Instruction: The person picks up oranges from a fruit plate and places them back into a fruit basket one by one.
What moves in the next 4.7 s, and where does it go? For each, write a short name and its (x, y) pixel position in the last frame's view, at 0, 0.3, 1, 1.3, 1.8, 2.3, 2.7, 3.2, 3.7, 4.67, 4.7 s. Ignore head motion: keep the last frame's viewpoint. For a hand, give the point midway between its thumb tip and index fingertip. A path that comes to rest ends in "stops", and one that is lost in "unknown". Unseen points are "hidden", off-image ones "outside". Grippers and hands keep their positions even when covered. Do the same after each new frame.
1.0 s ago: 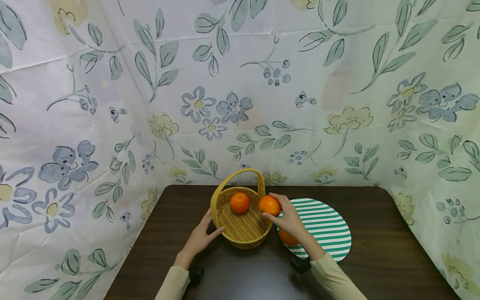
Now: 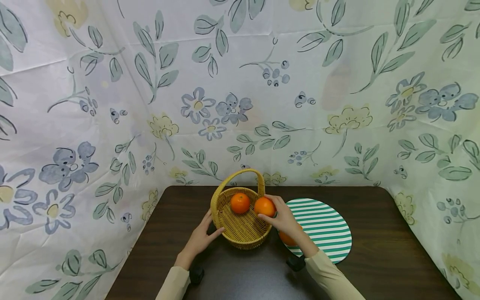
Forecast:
orange: (264, 208) (263, 208) (260, 208) (259, 208) (257, 210) (255, 212) (254, 213) (253, 213) (253, 214) stops
right hand: (261, 207) (259, 207) (256, 208) (255, 208) (252, 210) (250, 211) (249, 213) (248, 213) (249, 213) stops

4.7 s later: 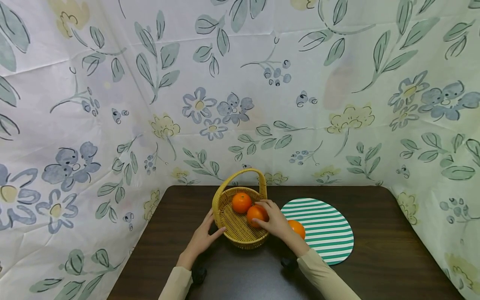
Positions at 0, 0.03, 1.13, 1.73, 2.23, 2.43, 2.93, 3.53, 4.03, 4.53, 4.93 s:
right hand: (254, 213) (254, 213) (263, 214) (270, 214) (276, 214) (277, 214) (280, 219) (283, 222) (285, 226) stops

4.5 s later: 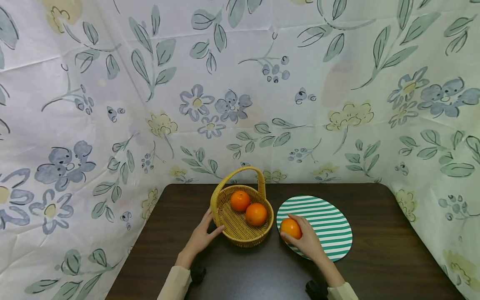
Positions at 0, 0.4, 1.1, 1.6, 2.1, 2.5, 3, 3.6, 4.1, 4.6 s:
orange: (290, 230) (290, 229) (289, 224) (287, 220) (282, 216) (277, 216) (270, 217) (264, 217) (260, 218) (255, 218)
right hand: (284, 226) (285, 227) (284, 221) (282, 216) (276, 213) (271, 212) (264, 213) (258, 214) (254, 214) (248, 217)

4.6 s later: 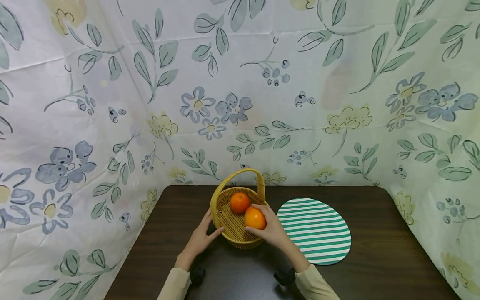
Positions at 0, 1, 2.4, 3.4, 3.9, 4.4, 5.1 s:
orange: (255, 219) (250, 221) (241, 225) (239, 226) (237, 225) stops
right hand: (248, 218) (242, 221) (233, 225) stops

